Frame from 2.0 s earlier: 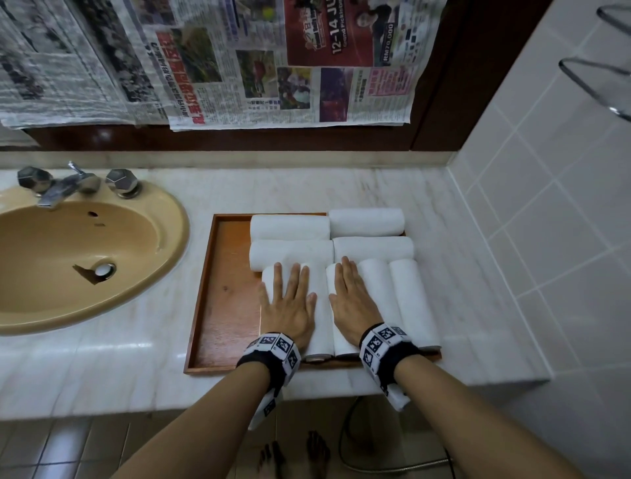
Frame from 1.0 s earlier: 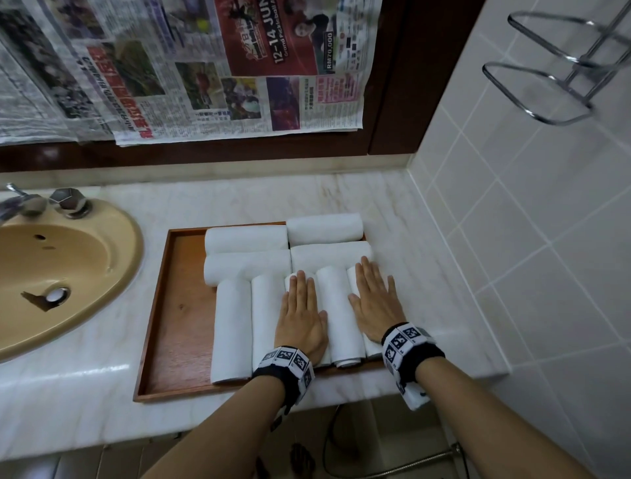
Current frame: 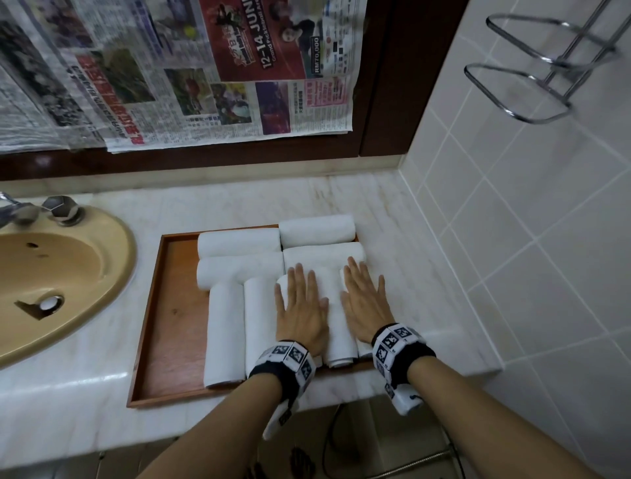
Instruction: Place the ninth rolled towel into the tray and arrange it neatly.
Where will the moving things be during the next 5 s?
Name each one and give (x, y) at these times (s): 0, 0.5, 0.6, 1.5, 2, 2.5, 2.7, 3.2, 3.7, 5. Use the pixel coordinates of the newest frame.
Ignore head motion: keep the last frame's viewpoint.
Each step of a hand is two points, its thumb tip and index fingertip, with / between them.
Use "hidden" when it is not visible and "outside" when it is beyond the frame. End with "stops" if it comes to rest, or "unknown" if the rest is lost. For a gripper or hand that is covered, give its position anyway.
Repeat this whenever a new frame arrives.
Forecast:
wooden tray: (258, 308) (258, 308) (258, 308) (264, 304) (266, 307) (264, 306) (262, 313) (264, 321) stops
left hand: (326, 296)/(309, 271) (312, 297)/(295, 275) (281, 291)/(265, 269) (175, 312)/(143, 308) (174, 247)/(156, 256) (181, 241)/(176, 258) (164, 270)/(159, 280) (168, 330)/(157, 341) (190, 316)/(179, 339) (203, 313)/(191, 330)
right hand: (344, 292)/(348, 265) (331, 300)/(331, 273) (321, 299)/(323, 271) (340, 328)/(393, 341) (340, 313)/(348, 334) (322, 303)/(321, 312) (327, 293)/(331, 302) (312, 278)/(323, 284) (271, 293)/(288, 264) (231, 323)/(230, 291)

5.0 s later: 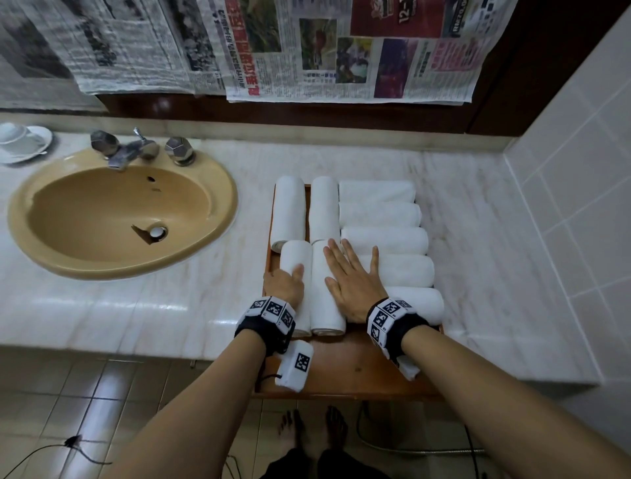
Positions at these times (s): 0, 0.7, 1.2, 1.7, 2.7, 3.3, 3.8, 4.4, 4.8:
rolled white towel: (289, 210) (297, 176) (300, 172) (299, 174) (300, 187) (299, 191) (294, 176) (298, 199) (297, 203)
left hand: (300, 263)/(283, 277) (306, 213)/(288, 217) (311, 210)/(288, 212) (306, 219)/(278, 200) (321, 204)/(304, 187) (312, 200)/(287, 199) (300, 198)/(282, 179) (308, 195)/(289, 202) (307, 204)/(283, 202)
right hand: (328, 277)/(328, 248) (335, 219)/(332, 204) (318, 223)/(321, 199) (319, 222)/(321, 199) (317, 219)/(320, 197) (322, 211)/(323, 186) stops

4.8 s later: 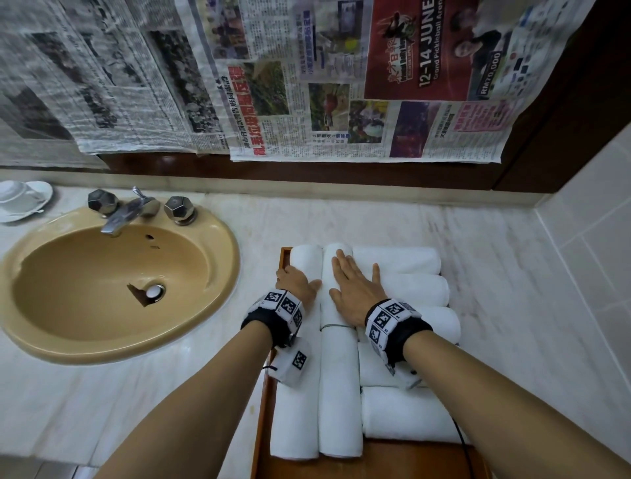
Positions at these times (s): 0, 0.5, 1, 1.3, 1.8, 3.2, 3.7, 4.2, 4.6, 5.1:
rolled white towel: (305, 281) (305, 281) (306, 281) (303, 284) (303, 284) (308, 281) (311, 277) (312, 285) (318, 309) (318, 309)
left hand: (316, 277)/(288, 271) (317, 282)/(294, 254) (318, 280)/(297, 250) (303, 319)/(287, 295) (305, 364)/(290, 355) (317, 272)/(291, 264) (319, 277)/(293, 268) (335, 294)/(310, 267) (316, 301)/(298, 278) (315, 356)/(292, 322)
right hand: (333, 289)/(335, 259) (333, 290)/(337, 259) (333, 290)/(333, 259) (319, 375)/(337, 309) (350, 461)/(344, 354) (376, 288)/(390, 260) (374, 290)/(386, 262) (365, 306)/(374, 278) (355, 323)/(364, 289) (345, 354)/(354, 316)

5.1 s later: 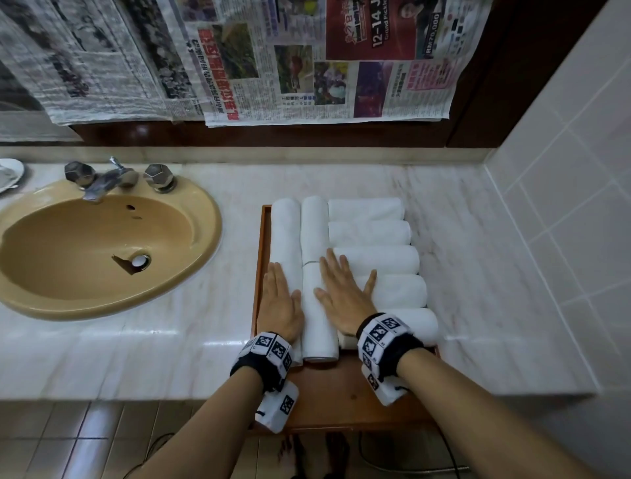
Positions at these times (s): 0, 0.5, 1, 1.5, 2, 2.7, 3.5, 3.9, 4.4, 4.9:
left hand: (296, 290)/(274, 264) (296, 289)/(274, 263) (315, 293)/(290, 263) (332, 279)/(309, 250) (295, 287)/(265, 268) (293, 302)/(265, 299) (333, 367)/(299, 296) (337, 349)/(300, 313) (324, 323)/(303, 312) (326, 287)/(297, 267)
right hand: (320, 282)/(327, 252) (343, 291)/(348, 259) (363, 293)/(371, 263) (358, 282)/(367, 254) (352, 310)/(367, 275) (362, 311)/(376, 282) (349, 367)/(348, 297) (341, 351)/(345, 299) (341, 348)/(344, 299) (348, 294)/(351, 264)

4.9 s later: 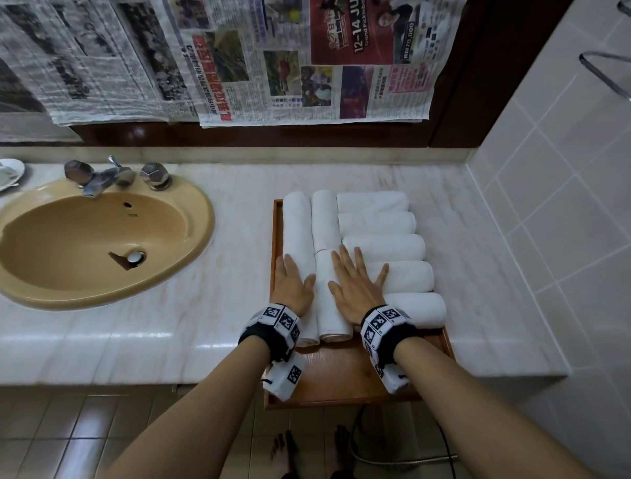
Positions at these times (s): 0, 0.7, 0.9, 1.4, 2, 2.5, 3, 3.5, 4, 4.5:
wooden tray: (352, 292) (352, 292) (352, 292) (365, 291) (417, 273) (460, 251) (472, 249) (477, 238) (469, 220) (464, 220)
left hand: (312, 275)/(285, 257) (311, 237)/(291, 227) (295, 248)/(279, 242) (300, 277)/(281, 272) (346, 258)/(325, 254) (385, 240)/(361, 231) (384, 259)/(372, 249) (386, 246)/(370, 237) (383, 228)/(367, 222) (381, 229)/(365, 224)
right hand: (332, 281)/(336, 253) (337, 262)/(346, 237) (341, 269)/(351, 243) (356, 288)/(367, 263) (401, 271)/(411, 246) (440, 253)/(450, 229) (448, 268)/(474, 244) (450, 254)/(473, 231) (443, 235)/(466, 214) (445, 232)/(465, 215)

